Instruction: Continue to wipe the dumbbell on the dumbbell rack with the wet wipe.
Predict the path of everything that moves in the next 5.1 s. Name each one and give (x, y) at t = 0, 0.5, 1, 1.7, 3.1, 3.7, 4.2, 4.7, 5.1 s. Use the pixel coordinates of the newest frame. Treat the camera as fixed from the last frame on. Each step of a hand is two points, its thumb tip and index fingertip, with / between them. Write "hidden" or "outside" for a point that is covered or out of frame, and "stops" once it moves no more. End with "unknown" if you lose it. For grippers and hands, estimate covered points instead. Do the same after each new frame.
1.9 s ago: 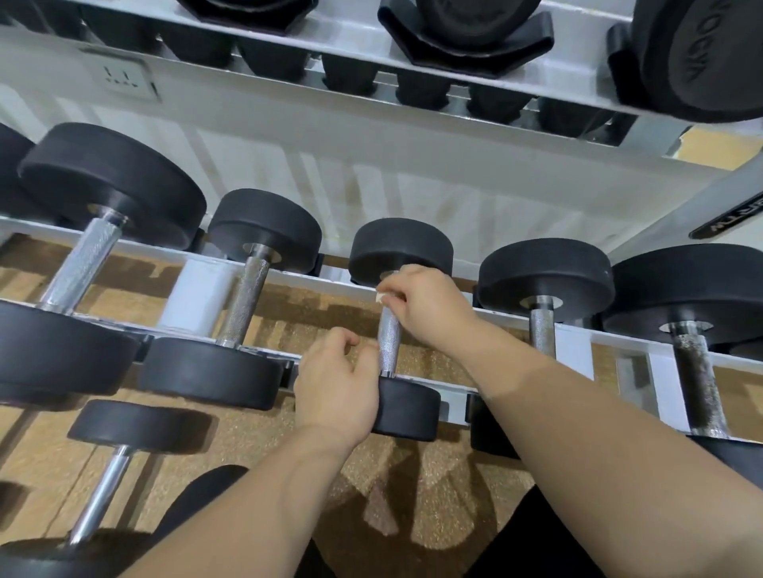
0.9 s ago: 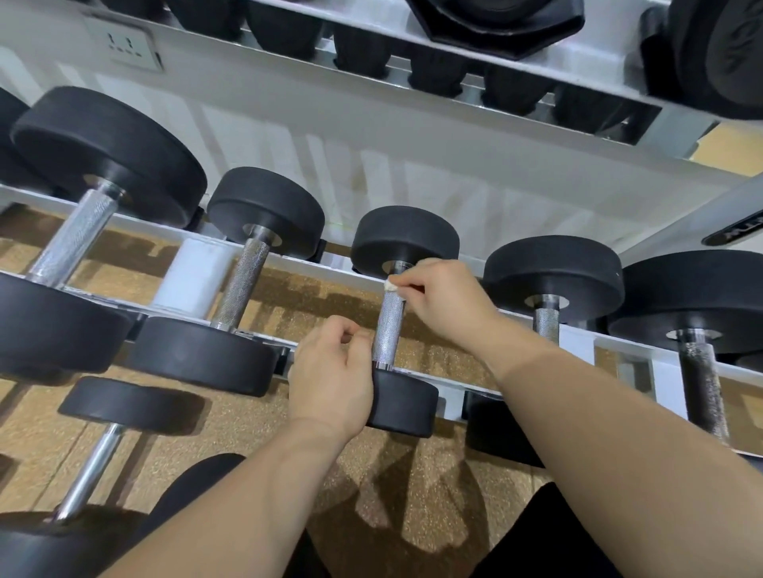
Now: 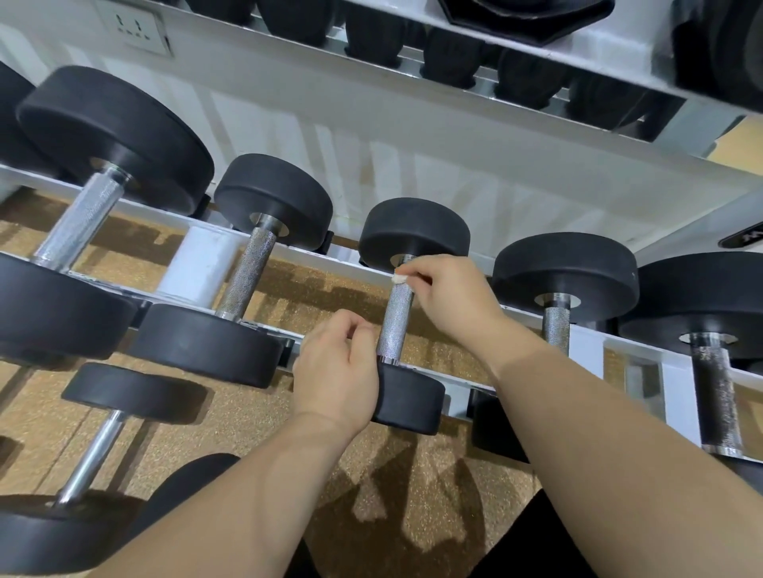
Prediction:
small white wet wipe: (399, 279) (390, 278) (390, 277) hidden (403, 309) (408, 302) (391, 283) (413, 296) (384, 275)
left hand: (361, 321)/(372, 340) (360, 326)/(365, 327) (344, 341)/(353, 337) (344, 342)/(352, 333) (396, 345)/(377, 317) (395, 349)/(380, 326) (392, 351)/(383, 327) (392, 350)/(377, 327) (389, 349)/(382, 323)
right hand: (407, 275)/(394, 271) (396, 270)/(391, 270) (396, 272)/(390, 271) (376, 351)/(375, 356) (401, 312)/(406, 315) (406, 304)/(409, 303) (400, 280)/(400, 274) (415, 283)/(415, 282) (389, 277)/(382, 282)

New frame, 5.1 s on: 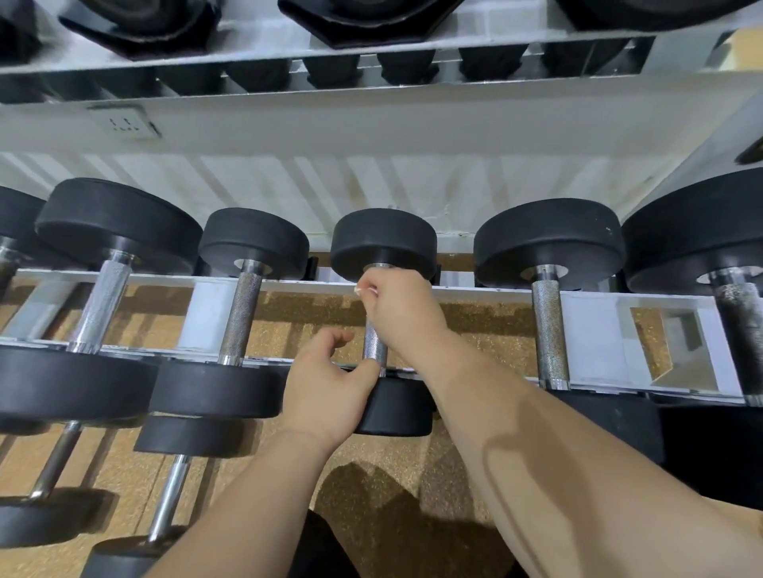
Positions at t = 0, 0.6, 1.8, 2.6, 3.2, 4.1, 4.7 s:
small white wet wipe: (359, 290) (362, 296) (371, 290) (392, 326) (375, 293) (250, 315) (228, 295)
left hand: (370, 360)/(359, 336) (372, 357)/(349, 330) (385, 360)/(349, 327) (389, 355)/(338, 318) (381, 357)/(341, 324) (207, 334)/(206, 344) (199, 333)/(210, 347)
right hand: (364, 290)/(359, 296) (367, 292)/(363, 295) (378, 285)/(366, 287) (406, 322)/(398, 327) (381, 300)/(378, 299) (255, 316)/(248, 312) (227, 297)/(238, 302)

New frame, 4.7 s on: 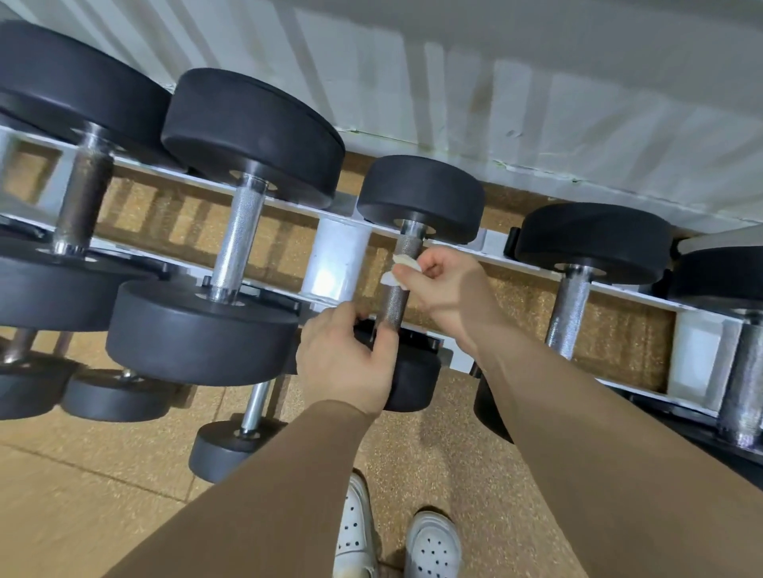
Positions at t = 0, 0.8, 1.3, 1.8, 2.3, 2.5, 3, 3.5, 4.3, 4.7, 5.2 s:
small white wet wipe: (399, 268) (400, 263) (392, 258) (384, 297) (382, 289) (387, 278) (399, 263) (396, 272) (395, 248) (390, 268) (391, 261)
left hand: (381, 319)/(372, 323) (379, 321)/(371, 323) (379, 321)/(372, 326) (377, 321)/(373, 326) (378, 324)/(372, 328) (377, 322)/(371, 330) (377, 322)/(373, 329) (377, 324)/(373, 331) (379, 326)/(368, 320) (386, 326)/(358, 299) (355, 323)/(339, 291)
right hand: (396, 270)/(413, 281) (394, 265)/(409, 262) (401, 266)/(400, 261) (379, 280)/(383, 282) (390, 290)/(409, 311) (403, 281)/(386, 263) (411, 264)/(402, 255) (397, 281)/(394, 267) (406, 243)/(398, 232) (396, 265)/(388, 259) (399, 258)/(386, 248)

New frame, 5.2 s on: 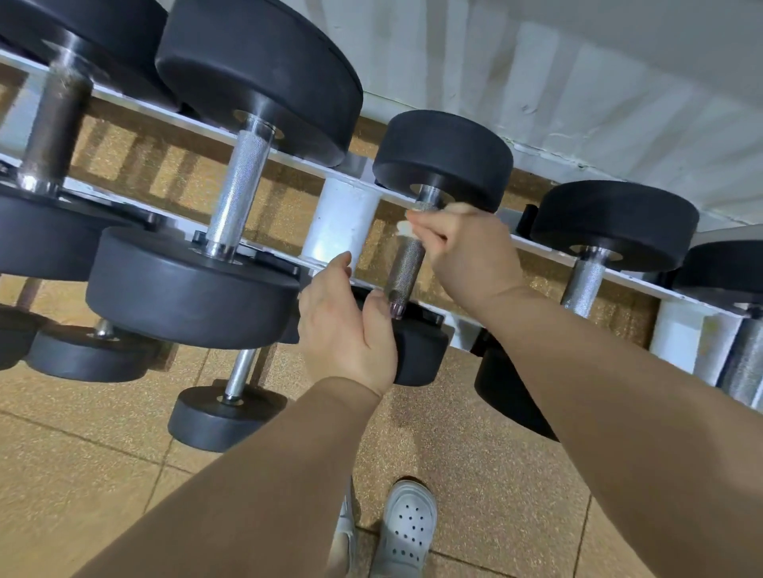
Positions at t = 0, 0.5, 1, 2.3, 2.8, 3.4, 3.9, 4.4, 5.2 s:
small white wet wipe: (407, 229) (400, 220) (400, 216) (396, 257) (405, 256) (408, 261) (411, 268) (421, 260) (407, 251)
left hand: (370, 291)/(349, 257) (362, 283)/(343, 254) (362, 297)/(357, 278) (364, 298)/(324, 267) (391, 276)/(327, 257) (381, 277)/(332, 259) (380, 276)/(333, 258) (391, 278)/(341, 258) (401, 281)/(347, 262)
right hand: (416, 225)/(401, 214) (408, 210)/(400, 204) (410, 212)/(402, 207) (408, 270)/(390, 258) (407, 259)/(405, 257) (408, 264)/(407, 266) (409, 262)/(410, 265) (419, 242)/(419, 244) (402, 256)/(411, 246)

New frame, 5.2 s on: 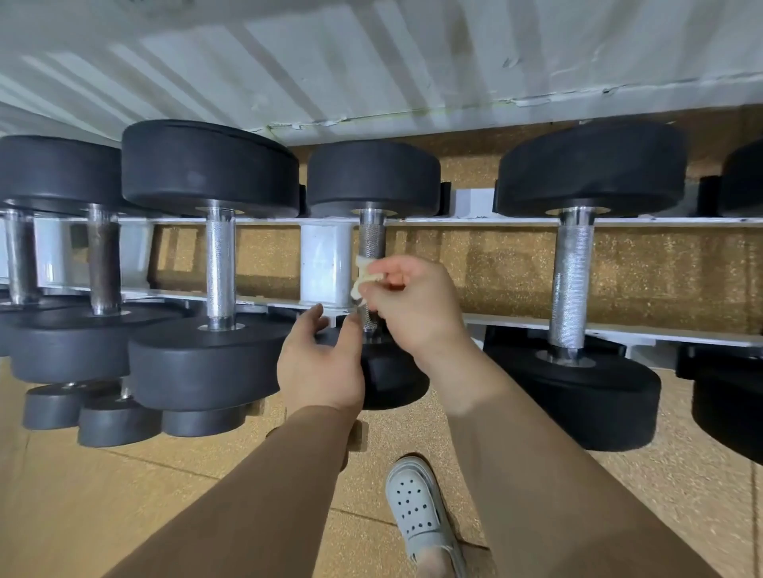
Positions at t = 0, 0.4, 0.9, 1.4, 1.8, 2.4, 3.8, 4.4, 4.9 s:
small white wet wipe: (364, 277) (365, 305) (370, 309) (362, 305) (358, 304) (355, 275) (358, 268) (383, 314) (310, 274)
left hand: (350, 312)/(321, 300) (348, 313)/(320, 304) (348, 316)/(317, 302) (347, 316)/(311, 302) (344, 320)/(319, 304) (347, 343)/(322, 320) (341, 347)/(314, 304) (338, 351)/(323, 309) (330, 366)/(314, 316)
right hand: (361, 283)/(365, 271) (372, 302)/(372, 301) (375, 301)/(373, 307) (368, 301)/(362, 301) (355, 297)/(355, 301) (370, 266)/(368, 271) (368, 269)/(363, 270) (384, 300)/(384, 317) (293, 279)/(299, 280)

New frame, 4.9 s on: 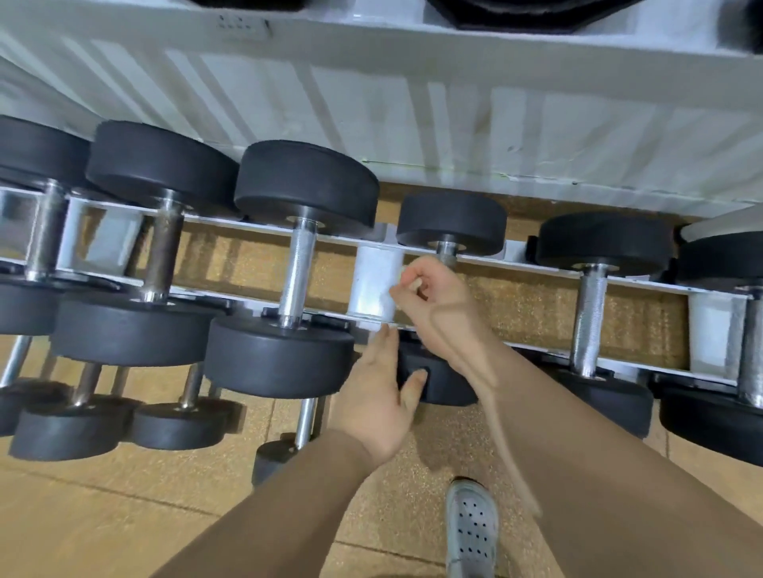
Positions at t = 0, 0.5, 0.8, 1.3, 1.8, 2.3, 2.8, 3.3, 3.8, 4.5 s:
small white wet wipe: (414, 286) (308, 279) (291, 245) (286, 237) (291, 244) (288, 259) (283, 291) (285, 307) (284, 293) (311, 257)
left hand: (417, 364)/(393, 323) (254, 288)/(238, 285) (255, 290)/(250, 296) (254, 295)/(255, 292) (249, 293)/(247, 285) (249, 294)/(245, 280) (248, 296)/(246, 285) (250, 297)/(249, 288) (237, 288)/(251, 282) (237, 293)/(257, 301)
right hand: (396, 289)/(403, 289) (302, 277)/(306, 274) (297, 247)/(291, 238) (291, 235)/(287, 231) (297, 243)/(292, 236) (304, 261)/(296, 271) (294, 284)/(277, 280) (294, 303)/(277, 307) (294, 290)/(281, 291) (297, 261)/(302, 255)

